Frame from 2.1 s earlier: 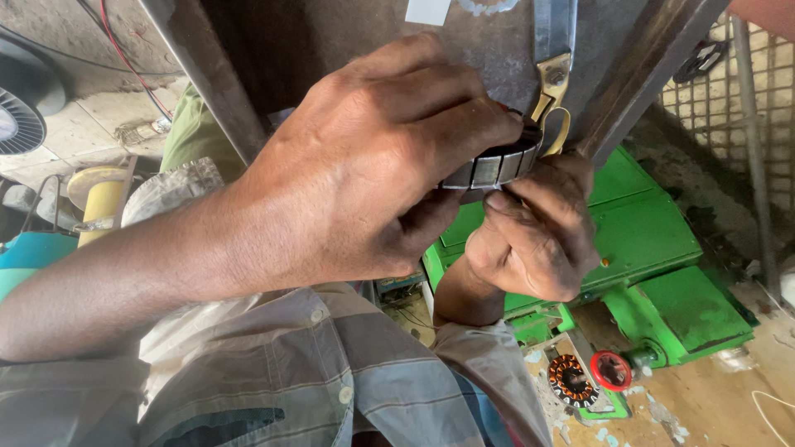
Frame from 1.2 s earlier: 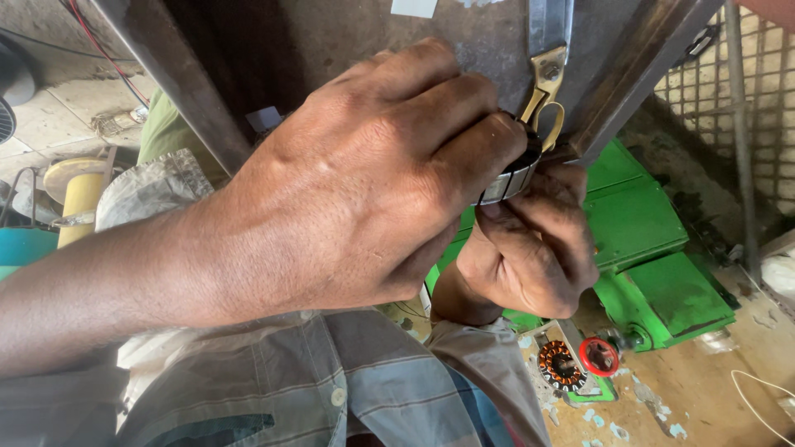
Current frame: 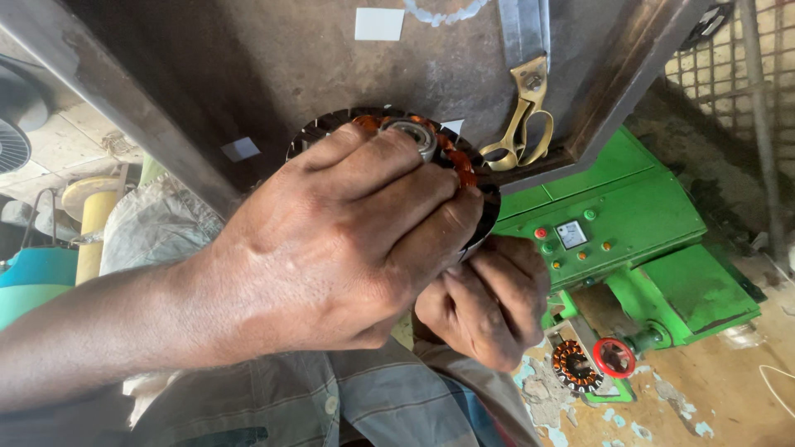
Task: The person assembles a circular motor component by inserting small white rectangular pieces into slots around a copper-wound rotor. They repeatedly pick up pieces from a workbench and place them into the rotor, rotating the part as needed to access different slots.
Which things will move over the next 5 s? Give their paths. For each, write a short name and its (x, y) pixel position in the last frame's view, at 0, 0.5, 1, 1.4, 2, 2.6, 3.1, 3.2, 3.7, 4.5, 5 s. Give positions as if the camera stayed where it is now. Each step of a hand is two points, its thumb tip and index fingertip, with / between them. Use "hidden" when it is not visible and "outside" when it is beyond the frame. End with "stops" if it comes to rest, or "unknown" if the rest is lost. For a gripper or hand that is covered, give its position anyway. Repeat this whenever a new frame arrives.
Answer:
copper-wound rotor with shaft: (397, 180) (447, 194) (452, 192) (462, 191) (477, 193) (403, 171) (391, 175) (392, 173) (389, 183) (415, 209) (461, 180)
left hand: (420, 265)/(461, 190) (431, 252)/(481, 184) (432, 234)/(481, 177) (426, 243)/(467, 171) (426, 278)/(466, 176) (468, 263)/(467, 201) (439, 275)/(465, 209) (437, 268)/(464, 206) (423, 267)/(461, 210) unknown
right hand: (443, 247)/(450, 262) (445, 237)/(467, 240) (462, 237)/(475, 241) (469, 257)/(482, 248) (473, 263)/(490, 260) (457, 258)/(489, 264) (467, 237)/(505, 244) (467, 237)/(505, 245) (473, 233)/(511, 246) (470, 235)/(508, 224) (539, 228)/(533, 187)

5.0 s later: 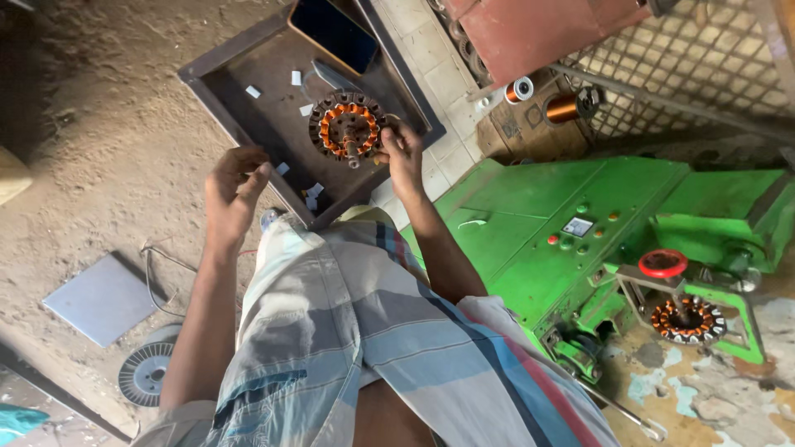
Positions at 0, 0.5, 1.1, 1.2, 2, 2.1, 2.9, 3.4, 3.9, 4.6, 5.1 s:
copper-wound rotor with shaft: (347, 127) (460, 139) (596, 87) (603, 73) outside outside outside outside outside outside outside
left hand: (266, 167)/(263, 151) (487, 148)/(484, 97) (638, 68)/(662, 45) (643, 53)/(661, 33) outside outside outside outside outside outside outside
right hand: (386, 128)/(382, 124) (461, 134)/(451, 136) (556, 84)/(549, 85) (567, 69)/(559, 74) outside outside outside outside outside outside outside

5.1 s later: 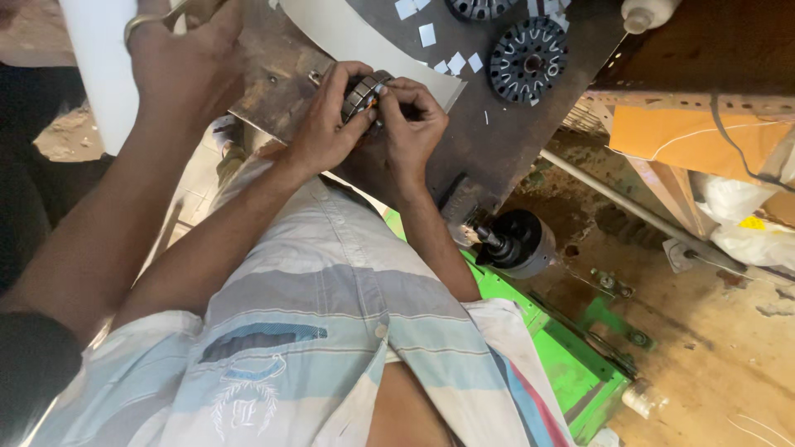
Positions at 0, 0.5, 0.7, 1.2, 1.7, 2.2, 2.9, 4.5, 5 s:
copper-wound rotor with shaft: (365, 99) (364, 97) (366, 101) (366, 98) (363, 99) (364, 115) (384, 152) (310, 90) (313, 90)
wide curved white insulation strip: (360, 40) (360, 40) (360, 40) (360, 40) (360, 40) (360, 40) (360, 40) outside outside
small white insulation piece: (427, 35) (427, 35) (427, 35) (427, 35) (427, 35) (427, 35) (427, 35) (427, 35) (383, 48)
left hand: (370, 115)/(366, 72) (368, 110)/(364, 70) (371, 114)/(364, 77) (369, 111)/(366, 77) (370, 116)/(364, 82) (381, 121)/(365, 91) (397, 163)/(394, 119) (311, 101)/(312, 41) (317, 95)/(314, 45)
right hand: (385, 91)/(384, 97) (379, 89)/(381, 91) (382, 102)/(385, 92) (379, 100)/(381, 93) (377, 98)/(399, 65) (390, 105)/(386, 90) (411, 156)/(416, 147) outside (422, 44)/(427, 31)

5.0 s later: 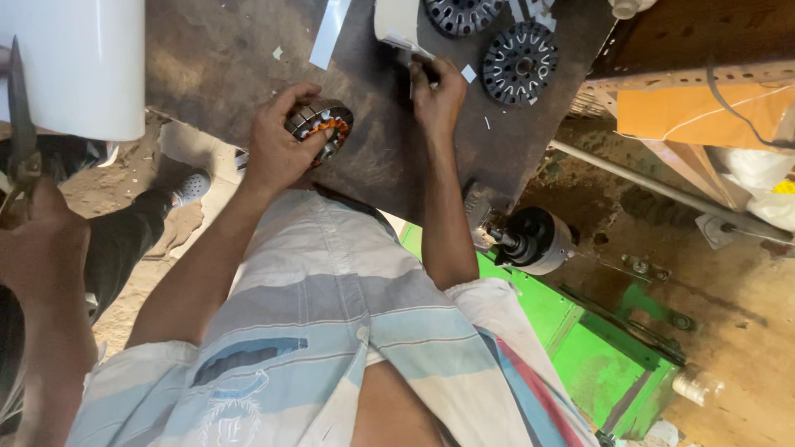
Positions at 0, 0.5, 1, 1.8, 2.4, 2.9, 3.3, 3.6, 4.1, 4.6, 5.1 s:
copper-wound rotor with shaft: (319, 128) (319, 127) (320, 116) (320, 107) (322, 111) (322, 111) (320, 110) (316, 113) (332, 147) (342, 162) (329, 125)
small white insulation piece: (380, 96) (336, 103) (331, 104) (326, 95) (322, 100) (328, 100) (324, 98) (319, 98) hidden hidden hidden
left hand: (323, 132)/(316, 90) (318, 131)/(327, 103) (319, 131)/(315, 71) (322, 123)/(317, 80) (321, 127)/(318, 82) (319, 125)/(317, 91) (317, 129)/(313, 92) (323, 124)/(312, 92) (342, 153)/(335, 134) (351, 164)/(345, 147) (333, 122)/(323, 108)
right hand: (413, 69)/(416, 57) (339, 116)/(343, 108) (344, 107)/(344, 111) (335, 103)/(338, 96) (336, 106)/(336, 101) (338, 106)/(349, 82) (334, 107)/(360, 72) (337, 98)/(347, 66) (361, 144)/(356, 131) (366, 158)/(363, 146) (354, 117)/(348, 104)

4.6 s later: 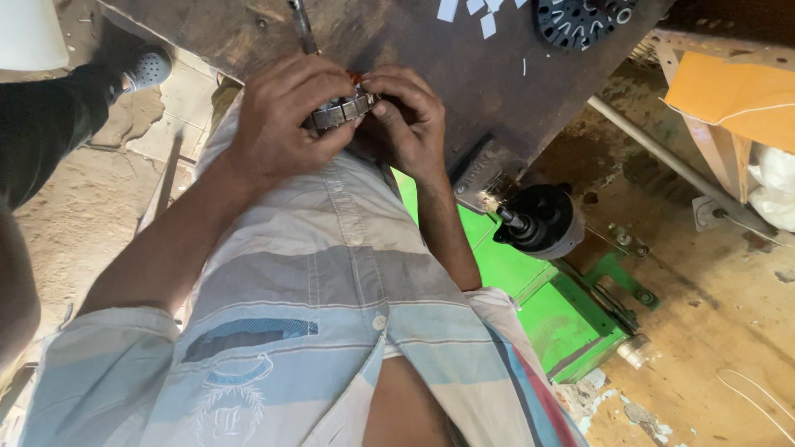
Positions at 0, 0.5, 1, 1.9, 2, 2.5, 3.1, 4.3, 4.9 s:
copper-wound rotor with shaft: (340, 107) (327, 49) (325, 45) (344, 51) (342, 47) (327, 53) (333, 41) (335, 19) (338, 15)
small white insulation piece: (447, 9) (447, 9) (447, 9) (384, 151) (381, 136) (359, 14) (356, 16) (362, 9) (367, 3)
left hand: (353, 113)/(347, 90) (334, 49)/(322, 24) (343, 49)/(338, 15) (354, 54)/outside (352, 53)/outside (333, 51)/(352, 14) (339, 48)/outside (344, 43)/outside (346, 36)/outside
right hand: (373, 104)/(370, 85) (362, 40)/(356, 18) (359, 21)/outside (379, 174)/(377, 151) (399, 162)/(396, 145) (366, 37)/(375, 22) (370, 24)/(367, 31) (375, 17)/(375, 18) (379, 15)/(378, 20)

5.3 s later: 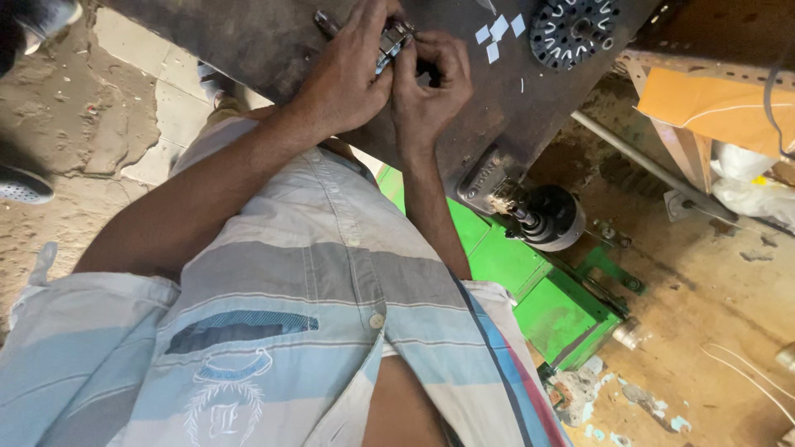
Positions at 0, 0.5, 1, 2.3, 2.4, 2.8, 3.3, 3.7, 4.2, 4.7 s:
copper-wound rotor with shaft: (390, 47) (392, 52) (393, 48) outside outside outside outside outside outside outside
small white insulation piece: (405, 40) (411, 42) hidden (262, 12) (264, 4) outside outside outside outside outside
left hand: (391, 63)/(397, 13) (393, 70)/(397, 14) (391, 68)/(396, 12) outside outside outside outside outside outside outside
right hand: (411, 45)/(413, 52) (414, 52)/(415, 50) (414, 40)/(416, 46) (254, 18)/outside (258, 9)/outside outside outside outside outside outside

